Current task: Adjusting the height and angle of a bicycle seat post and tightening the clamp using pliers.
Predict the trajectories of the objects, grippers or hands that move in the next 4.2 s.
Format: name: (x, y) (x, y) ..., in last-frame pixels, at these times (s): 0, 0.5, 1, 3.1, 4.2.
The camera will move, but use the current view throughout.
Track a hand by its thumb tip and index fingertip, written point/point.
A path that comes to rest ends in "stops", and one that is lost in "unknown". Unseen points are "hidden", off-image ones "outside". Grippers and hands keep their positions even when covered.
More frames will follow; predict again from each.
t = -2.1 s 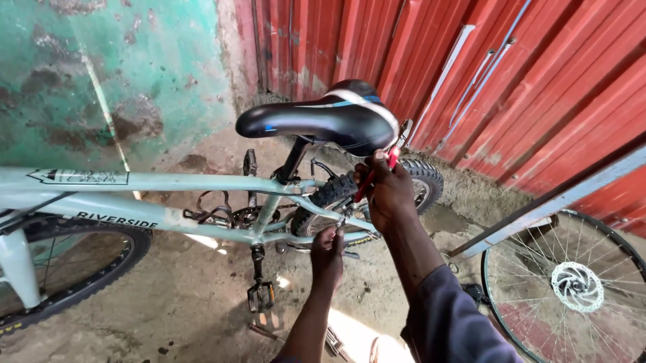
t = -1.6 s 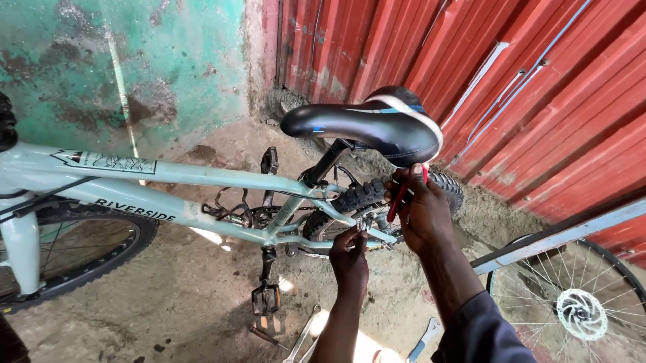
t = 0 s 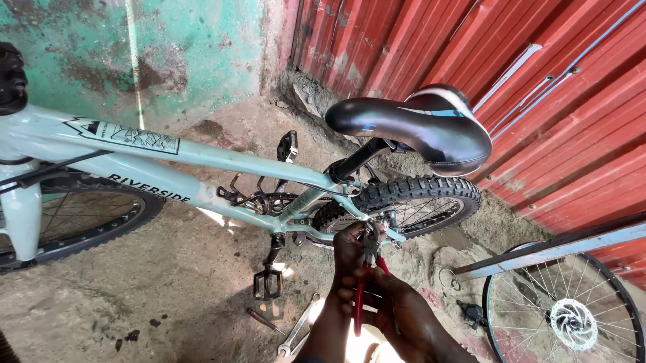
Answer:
left hand: (380, 241)/(381, 226) (382, 239)/(381, 227) (382, 233)/(383, 227) (350, 211)/(352, 208) (351, 207)/(353, 209)
right hand: (380, 271)/(357, 275) (381, 267)/(356, 274) (382, 260)/(362, 277) (362, 220)/(362, 217) (358, 208)/(362, 202)

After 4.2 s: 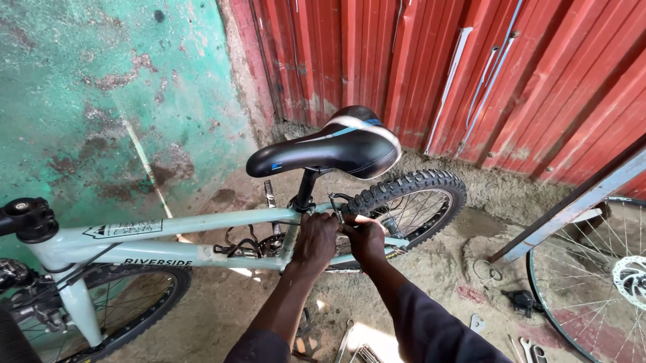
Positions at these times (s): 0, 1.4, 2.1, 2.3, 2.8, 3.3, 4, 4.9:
light blue Riverside bicycle: (257, 237) (257, 237) (257, 237) (257, 237) (226, 247) (231, 242) (235, 246) (237, 245)
left hand: (333, 231)/(334, 233) (308, 230)/(303, 226) (13, 361)/(37, 328) outside outside outside outside outside
right hand: (337, 231)/(339, 224) (330, 238)/(334, 231) (328, 242)/(333, 245) (315, 237)/(330, 240) (226, 201)/(231, 146) (261, 185)/(270, 147) (261, 190)/(269, 159) (266, 185)/(283, 169)

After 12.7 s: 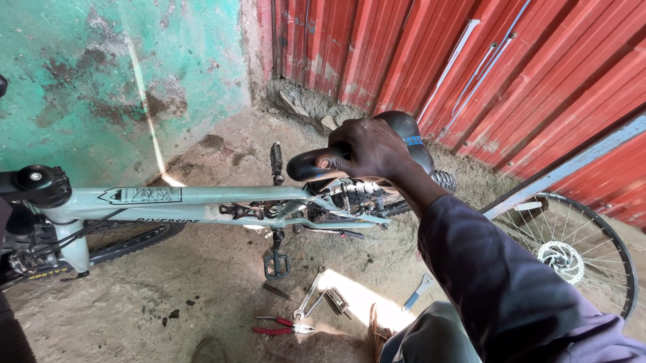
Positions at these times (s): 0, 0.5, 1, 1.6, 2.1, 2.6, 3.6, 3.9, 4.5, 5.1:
light blue Riverside bicycle: (252, 204) (253, 203) (253, 203) (231, 204) (215, 216) (234, 192) (262, 220) (273, 217) (273, 224) (265, 234)
right hand: (318, 160)/(338, 158) (317, 161)/(337, 158) (320, 150)/(341, 156) (318, 119)/(357, 114) (368, 131)/(376, 144) (397, 131)/(406, 139) (396, 201)/(399, 226) (405, 213)/(408, 235) (370, 249)/(388, 269) (299, 265)/(306, 269)

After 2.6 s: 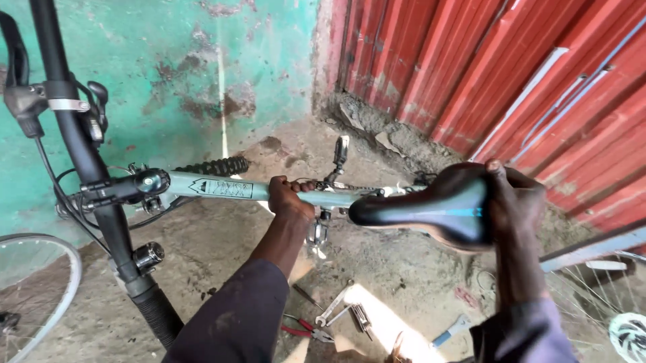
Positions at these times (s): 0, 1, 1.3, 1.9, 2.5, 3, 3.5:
light blue Riverside bicycle: (303, 197) (321, 228) (333, 227) (332, 234) (322, 241) (312, 227) (327, 236)
left hand: (284, 180)/(282, 186) (295, 226)/(303, 223) (358, 232)/(350, 248) (362, 274)/(351, 263) (336, 266)/(330, 261) (337, 260)/(336, 264) (317, 324)/(311, 326)
right hand: (493, 164)/(500, 174) (475, 236)/(472, 263) (479, 250)/(478, 274) (432, 280)/(450, 306) (357, 280)/(361, 286) (300, 284)/(306, 286) (353, 308)/(357, 301)

